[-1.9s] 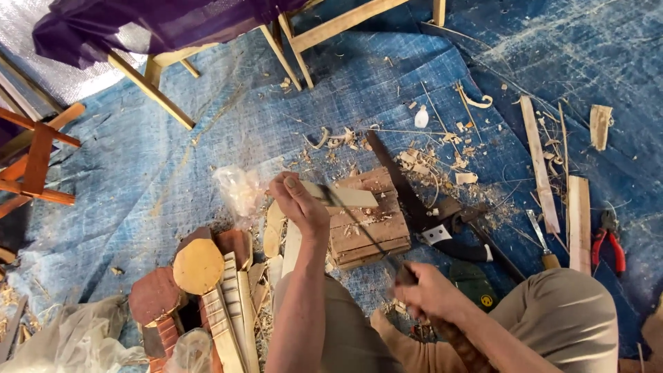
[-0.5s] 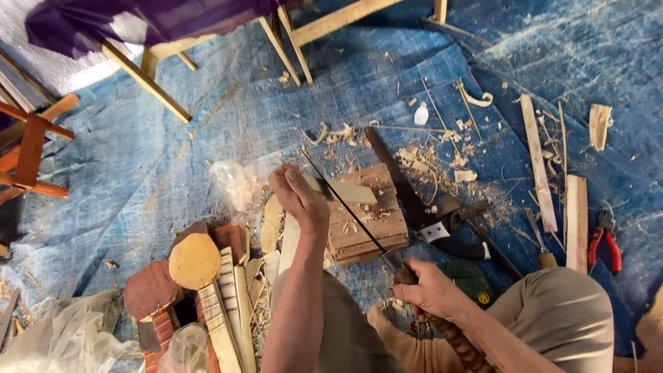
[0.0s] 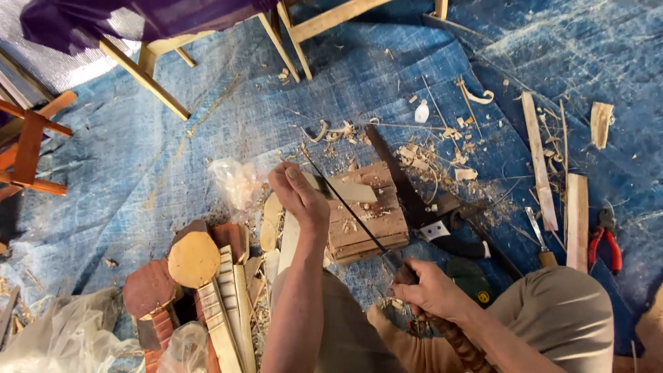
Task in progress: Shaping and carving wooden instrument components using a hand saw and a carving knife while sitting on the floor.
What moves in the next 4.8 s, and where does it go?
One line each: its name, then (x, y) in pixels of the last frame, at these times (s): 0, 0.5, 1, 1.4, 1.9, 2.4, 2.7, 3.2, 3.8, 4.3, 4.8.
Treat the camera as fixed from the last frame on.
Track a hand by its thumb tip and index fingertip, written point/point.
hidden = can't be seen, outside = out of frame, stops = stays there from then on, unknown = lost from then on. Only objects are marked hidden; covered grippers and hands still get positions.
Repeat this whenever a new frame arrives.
long-handled hooked carving knife: (397, 265) (396, 266) (395, 268) (394, 268) (394, 277) (440, 265) (456, 280) (454, 283) (421, 272) (391, 278) (385, 288)
left hand: (289, 174)/(298, 171) (287, 176)/(297, 171) (284, 179)/(296, 174) (283, 179)/(294, 175) (284, 183)/(297, 178) (283, 168)/(295, 166) (273, 168)/(287, 168) (275, 172)/(290, 167) (285, 181)/(295, 185) (286, 186)/(298, 196) (280, 185)/(295, 193)
right hand: (391, 291)/(398, 286) (388, 289)/(402, 286) (386, 291)/(397, 289) (383, 289)/(399, 287) (383, 298)/(394, 293) (429, 281)/(445, 288) (451, 299)/(465, 300) (446, 298)/(453, 299) (417, 286)/(421, 292) (388, 306)/(390, 300) (382, 319)/(387, 313)

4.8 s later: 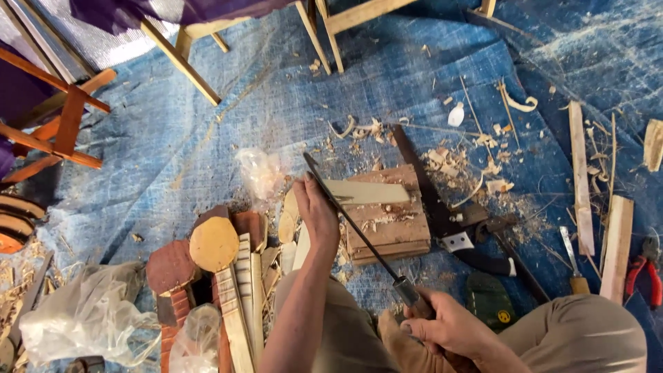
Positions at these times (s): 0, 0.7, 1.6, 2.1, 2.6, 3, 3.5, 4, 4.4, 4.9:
long-handled hooked carving knife: (407, 291) (438, 288) (413, 321) (382, 338) (388, 349) (384, 346) (380, 366) (386, 349) (392, 349) (379, 356)
pale tapered wooden slat: (358, 193) (403, 200) (287, 292) (313, 288) (320, 301) (321, 298) (325, 302) (326, 301) (327, 305) (325, 293)
left hand: (307, 178)/(321, 187) (369, 179)/(368, 183) (247, 280)/(245, 278) (285, 282)/(285, 285) (286, 314)/(289, 308) (287, 314)/(290, 310) (289, 319)/(290, 315) (288, 319)/(290, 314) (292, 320)/(293, 314) (291, 313)/(291, 308)
right hand: (403, 323)/(407, 317) (428, 302)/(433, 302) (407, 338)/(408, 328) (376, 355)/(374, 337) (380, 363)/(380, 350) (378, 363)/(381, 356) outside/(376, 371) (385, 370)/(382, 355) (381, 365)/(380, 353) (373, 371)/(372, 347)

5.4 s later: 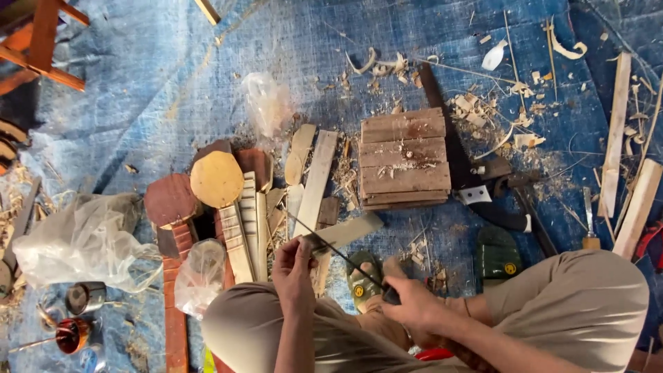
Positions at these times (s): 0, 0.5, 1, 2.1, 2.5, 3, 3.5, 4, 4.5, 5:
long-handled hooked carving knife: (391, 295) (386, 296) (393, 284) (412, 289) (474, 238) (481, 244) (479, 254) (493, 255) (492, 243) (470, 257)
pale tapered wooden slat: (343, 232) (342, 238) (340, 234) (331, 233) (297, 222) (369, 204) (424, 220) (442, 255) (400, 237) (349, 223)
left hand: (302, 246)/(303, 242) (298, 250)/(300, 246) (304, 247)/(306, 242) (316, 232)/(301, 215) (235, 236)/(229, 230) (274, 217)/(288, 208) (383, 236)/(394, 241) (443, 266)/(435, 239) (406, 239)/(399, 238) (328, 221)/(321, 210)
right hand: (384, 310)/(386, 304) (381, 310)/(385, 305) (390, 301)/(391, 286) (403, 300)/(406, 293) (460, 252)/(476, 234) (473, 232)/(476, 208) (489, 229)/(481, 221) (452, 261)/(445, 249) (471, 231)/(479, 211) (458, 263)/(451, 249)

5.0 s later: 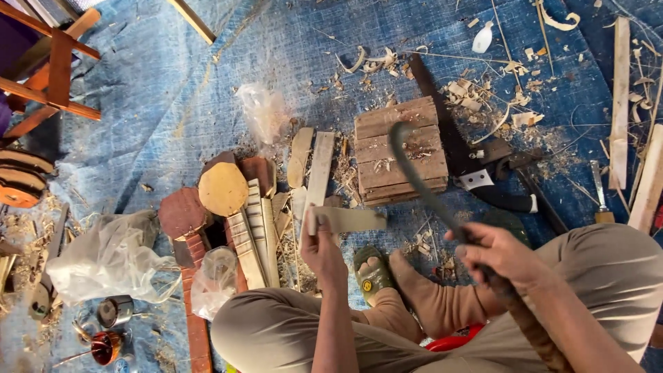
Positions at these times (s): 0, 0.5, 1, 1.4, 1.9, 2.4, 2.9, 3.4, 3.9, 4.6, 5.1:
long-handled hooked carving knife: (468, 243) (415, 276) (397, 287) (400, 292) (399, 287) (408, 280) (449, 276) (589, 279) (535, 251) (519, 256) (518, 258)
pale tapered wooden slat: (344, 219) (346, 232) (347, 237) (347, 238) (344, 237) (343, 239) (344, 243) (445, 216) (478, 205) (488, 214) (486, 215)
left hand: (323, 219)/(316, 208) (322, 242)/(321, 224) (328, 257)/(327, 246) (330, 259)/(329, 247) (329, 258)/(328, 247) (323, 259)/(322, 246) (330, 257)/(324, 249) (449, 231)/(449, 210) (492, 221)/(478, 188) (502, 238)/(484, 197) (501, 240)/(482, 198)
right hand: (456, 250)/(449, 237) (402, 289)/(398, 283) (394, 295)/(392, 297) (394, 297)/(396, 297) (395, 294)/(391, 280) (397, 285)/(394, 281) (432, 258)/(423, 262) (618, 252)/(555, 266) (512, 251)/(509, 215) (490, 253)/(487, 222) (492, 258)/(492, 218)

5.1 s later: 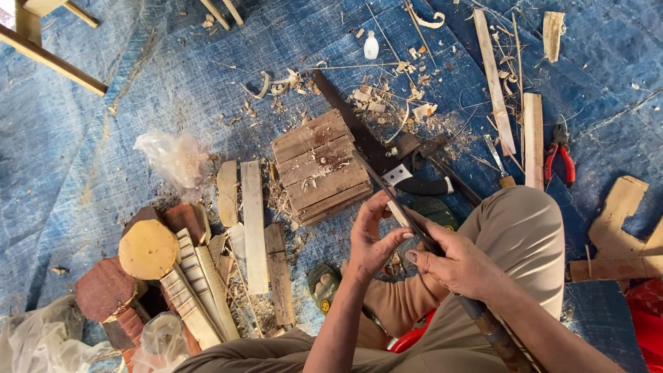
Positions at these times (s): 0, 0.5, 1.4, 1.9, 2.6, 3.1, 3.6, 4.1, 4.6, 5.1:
long-handled hooked carving knife: (432, 247) (431, 246) (433, 251) (436, 247) (439, 252) (463, 227) (437, 245) (434, 246) (432, 248) (438, 238)
left hand: (416, 234)/(392, 200) (416, 233)/(393, 201) (418, 235)/(393, 198) (413, 225)/(391, 195) (404, 231)/(395, 198) (401, 226)/(382, 197) (408, 230)/(393, 199) (408, 227)/(385, 197) (407, 227)/(381, 199) (398, 216)/(374, 190)
right hand: (411, 253)/(405, 216) (413, 253)/(406, 213) (414, 255)/(407, 218) (417, 255)/(411, 219) (419, 261)/(408, 219) (439, 245)/(428, 196) (419, 256)/(405, 215) (413, 258)/(406, 215) (412, 263)/(407, 223) (415, 256)/(413, 212)

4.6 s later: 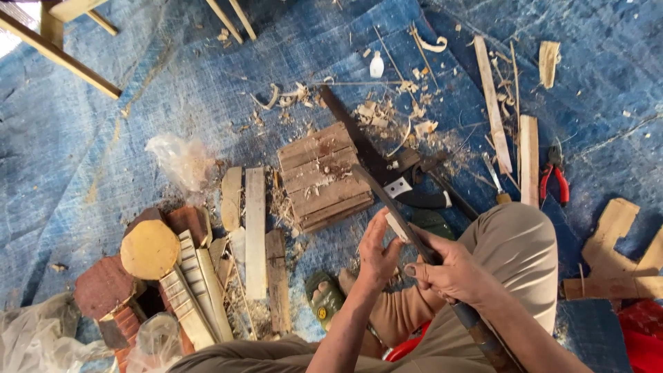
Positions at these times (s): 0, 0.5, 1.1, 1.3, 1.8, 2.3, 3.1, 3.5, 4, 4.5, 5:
long-handled hooked carving knife: (430, 259) (435, 250) (431, 255) (430, 254) (429, 256) (428, 256) (428, 256) (425, 252) (432, 261) (426, 256) (422, 247)
left hand: (405, 238)/(381, 210) (397, 228)/(375, 201) (400, 241)/(390, 211) (401, 240)/(389, 210) (401, 240)/(390, 209) (399, 239)/(389, 208) (403, 234)/(385, 206) (397, 240)/(386, 211) (396, 242)/(388, 208) (395, 236)/(379, 210) (389, 237)/(382, 208)

